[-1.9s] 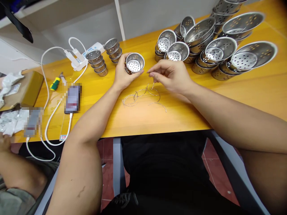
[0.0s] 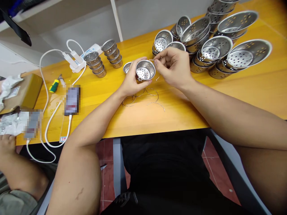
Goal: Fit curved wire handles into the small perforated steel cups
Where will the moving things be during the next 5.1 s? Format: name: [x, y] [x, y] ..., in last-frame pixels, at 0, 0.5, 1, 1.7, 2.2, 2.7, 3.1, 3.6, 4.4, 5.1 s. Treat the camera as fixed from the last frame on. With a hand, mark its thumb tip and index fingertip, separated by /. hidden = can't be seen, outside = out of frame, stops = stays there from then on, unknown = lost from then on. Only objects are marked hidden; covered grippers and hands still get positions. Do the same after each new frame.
curved wire handle: [157, 69] [157, 69] [157, 70] [157, 71] [157, 70] [156, 72] [156, 72] [148, 72] [145, 75] [142, 73]
left hand: [150, 81]/[145, 59] [145, 79]/[141, 58] [148, 82]/[141, 60] [148, 82]/[143, 62] [146, 78]/[142, 59] [148, 83]/[144, 61] [150, 90]/[147, 64] [146, 81]/[147, 68] [149, 84]/[148, 68] [150, 79]/[145, 59]
right hand: [146, 64]/[154, 63] [146, 65]/[154, 65] [146, 66]/[154, 65] [144, 67]/[154, 68] [145, 67]/[155, 66] [143, 71]/[153, 69] [143, 68]/[153, 68] [144, 76]/[151, 70] [144, 77]/[151, 74] [143, 81]/[139, 73]

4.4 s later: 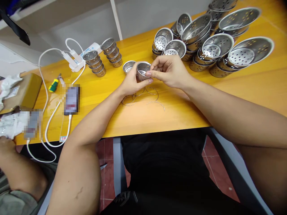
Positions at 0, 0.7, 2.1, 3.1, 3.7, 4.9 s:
small perforated steel cup: [143, 71] [143, 68] [182, 29] [178, 32] stops
bunch of loose wire handles: [141, 97] [141, 97] [141, 97] [141, 97] [139, 95] [133, 97]
left hand: [149, 83]/[148, 67] [149, 78]/[145, 58] [141, 73]/[134, 55] [135, 72]/[126, 55] [137, 74]/[128, 57] [135, 73]/[127, 57]
right hand: [143, 76]/[150, 73] [142, 80]/[139, 72] [170, 41]/[181, 26] [151, 105]/[141, 84] [146, 87]/[142, 86] [134, 101]/[133, 100]

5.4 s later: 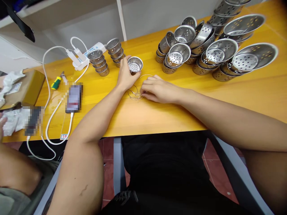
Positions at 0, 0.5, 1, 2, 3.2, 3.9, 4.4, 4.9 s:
small perforated steel cup: [135, 66] [137, 65] [137, 64] [137, 67] [140, 67] [142, 68] [147, 71] [149, 72]
curved wire handle: hidden [144, 87] [150, 77] [157, 65] [158, 68] [160, 66] [160, 70] [159, 71]
bunch of loose wire handles: [136, 93] [143, 95] stops
left hand: [139, 74]/[131, 57] [144, 73]/[134, 57] [146, 72]/[136, 56] [147, 73]/[138, 62] [146, 78]/[140, 60] [147, 78]/[142, 60] [153, 83]/[146, 60] [154, 87]/[150, 62]
right hand: [142, 94]/[143, 96] [143, 88]/[143, 89] [148, 74]/[146, 74] [152, 65]/[155, 67] [153, 67]/[157, 68] [152, 67]/[159, 67] [150, 67]/[157, 68] [148, 68]/[157, 68]

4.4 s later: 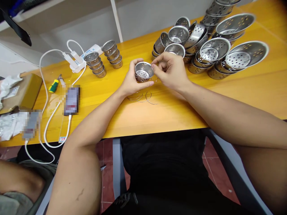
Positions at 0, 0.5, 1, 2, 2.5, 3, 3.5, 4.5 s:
curved wire handle: [155, 70] [154, 71] [150, 71] [144, 75] [144, 77] [144, 77] [142, 72] [141, 75]
left hand: [149, 83]/[142, 60] [151, 87]/[146, 63] [148, 83]/[145, 65] [149, 84]/[147, 66] [149, 85]/[147, 67] [148, 86]/[147, 67] [146, 80]/[143, 63] [145, 82]/[144, 61]
right hand: [144, 67]/[152, 68] [143, 69]/[152, 69] [144, 69]/[151, 70] [143, 78]/[150, 76] [146, 81]/[152, 77] [148, 81]/[151, 78] [144, 82]/[146, 66] [142, 88]/[144, 80]

